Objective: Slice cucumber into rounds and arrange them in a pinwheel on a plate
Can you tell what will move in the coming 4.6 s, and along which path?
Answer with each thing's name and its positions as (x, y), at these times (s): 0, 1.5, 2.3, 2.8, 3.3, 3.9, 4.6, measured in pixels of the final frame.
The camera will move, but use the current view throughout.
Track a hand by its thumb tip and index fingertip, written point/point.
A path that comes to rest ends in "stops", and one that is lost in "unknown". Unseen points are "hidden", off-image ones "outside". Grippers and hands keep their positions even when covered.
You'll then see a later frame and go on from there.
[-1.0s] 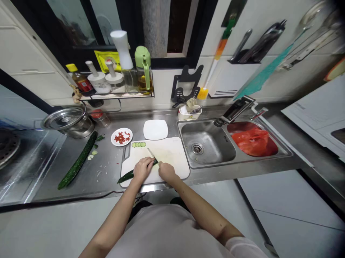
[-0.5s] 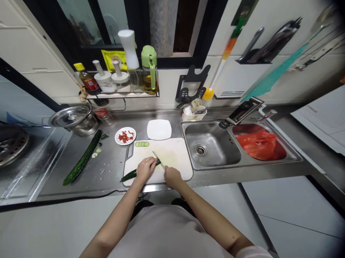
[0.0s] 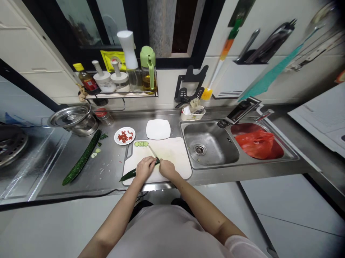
kitchen knife with black handle: (155, 156) (168, 163) (174, 159) (174, 158) (173, 157) (171, 154) (166, 153)
round cucumber slice: hidden (157, 152) (147, 144) stops
left hand: (155, 161)/(157, 160) (156, 154)/(154, 150) (146, 146)/(145, 144) (146, 144)/(146, 143) (147, 145)/(146, 143) (149, 152)/(149, 151) (148, 158)/(148, 158)
right hand: (162, 165)/(160, 163) (172, 168)/(170, 158) (181, 167)/(180, 160) (180, 167)/(181, 160) (180, 166)/(180, 159) (177, 162)/(177, 159) (171, 160)/(170, 161)

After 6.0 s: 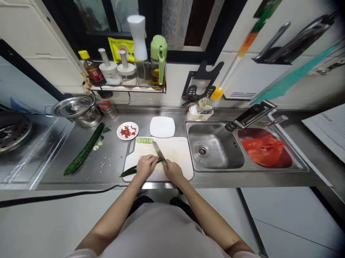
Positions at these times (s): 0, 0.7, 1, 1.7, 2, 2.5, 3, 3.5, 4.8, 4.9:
kitchen knife with black handle: (161, 155) (164, 164) (163, 162) (158, 155) (160, 159) (161, 160) (160, 160) (160, 159) (158, 155) (159, 155)
right hand: (166, 164)/(165, 164) (171, 174)/(170, 174) (169, 173)/(168, 172) (164, 166)/(163, 165) (166, 168)/(164, 168) (167, 169)/(165, 168) (167, 169)/(165, 168) (166, 169)/(165, 167) (165, 166)/(164, 164) (165, 165)/(164, 164)

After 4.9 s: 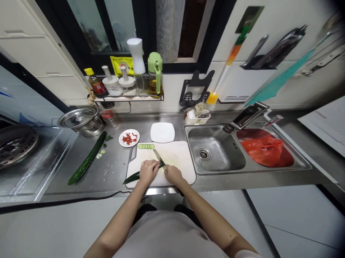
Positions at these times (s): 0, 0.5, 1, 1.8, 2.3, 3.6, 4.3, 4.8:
kitchen knife with black handle: (161, 160) (163, 163) (166, 157) (171, 164) (175, 161) (177, 159) (173, 160) (168, 160)
round cucumber slice: hidden hidden (165, 155) (163, 157) (162, 156) (155, 146) stops
left hand: (159, 164)/(160, 164) (159, 164)/(160, 163) (159, 163)/(159, 163) (164, 158)/(163, 153) (160, 155)/(161, 155) (153, 146)/(153, 145) (153, 157)/(153, 155) (158, 166)/(156, 161)
right hand: (167, 170)/(166, 169) (170, 171)/(169, 172) (171, 166)/(171, 162) (175, 170)/(173, 160) (182, 171)/(182, 162) (183, 168)/(184, 161) (178, 166)/(178, 163) (173, 167)/(173, 169)

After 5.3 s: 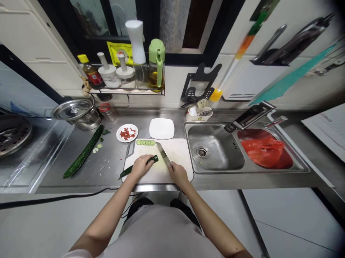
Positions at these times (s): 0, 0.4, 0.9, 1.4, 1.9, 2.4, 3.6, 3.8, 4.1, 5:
kitchen knife with black handle: (165, 157) (162, 156) (160, 157) (160, 158) (162, 162) (159, 157) (157, 156) (157, 156) (158, 156) (162, 164)
right hand: (170, 165)/(170, 168) (166, 166)/(166, 166) (165, 166)/(164, 166) (165, 168)/(165, 168) (167, 172)/(166, 172) (165, 168)/(163, 167) (163, 167)/(161, 166) (163, 167)/(162, 166) (164, 167)/(162, 166) (168, 174)/(166, 173)

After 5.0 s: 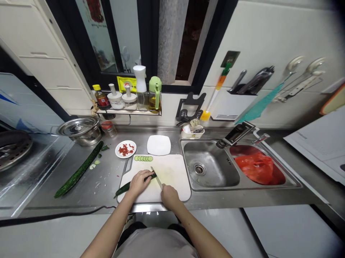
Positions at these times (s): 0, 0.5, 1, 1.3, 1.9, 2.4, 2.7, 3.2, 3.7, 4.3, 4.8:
kitchen knife with black handle: (158, 180) (156, 175) (156, 175) (157, 177) (158, 180) (156, 174) (161, 174) (165, 178) (168, 179) (174, 177) (172, 177)
round cucumber slice: hidden hidden hidden hidden hidden hidden (160, 172) (158, 171) (161, 173) (152, 160) (152, 158)
left hand: (149, 177)/(154, 173) (149, 177)/(154, 173) (149, 177)/(154, 174) (150, 177)/(153, 174) (149, 177)/(154, 174) (150, 177)/(154, 173) (150, 177)/(153, 172) (156, 172)/(156, 167) (159, 173)/(160, 171) (148, 160)/(149, 158) (148, 158)/(150, 157)
right hand: (165, 191)/(162, 189) (162, 185)/(160, 184) (162, 185)/(160, 184) (163, 188)/(161, 186) (165, 191)/(164, 190) (163, 183)/(161, 182) (170, 182)/(167, 181) (170, 184)/(168, 173) (171, 185)/(169, 175) (182, 188)/(182, 179) (181, 188)/(180, 180)

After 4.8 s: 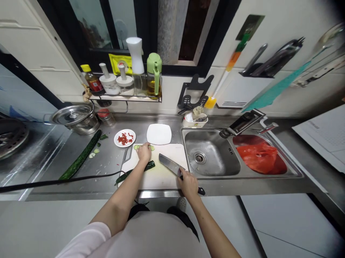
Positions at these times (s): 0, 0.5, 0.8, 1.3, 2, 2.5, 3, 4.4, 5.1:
kitchen knife with black handle: (172, 166) (172, 166) (172, 165) (167, 162) (162, 161) (157, 161) (156, 162) (155, 164) (157, 168)
left hand: (148, 147)/(150, 146) (150, 147)/(150, 148) (147, 148)/(147, 147) (144, 161)/(145, 160) (152, 163)/(154, 162) stops
right hand: (181, 177)/(180, 169) (180, 177)/(180, 169) (179, 176)/(179, 168) (173, 170)/(172, 168) (166, 170)/(166, 171) (162, 171)/(161, 171) (161, 171)/(160, 171) (161, 174)/(159, 173) (163, 178)/(161, 177)

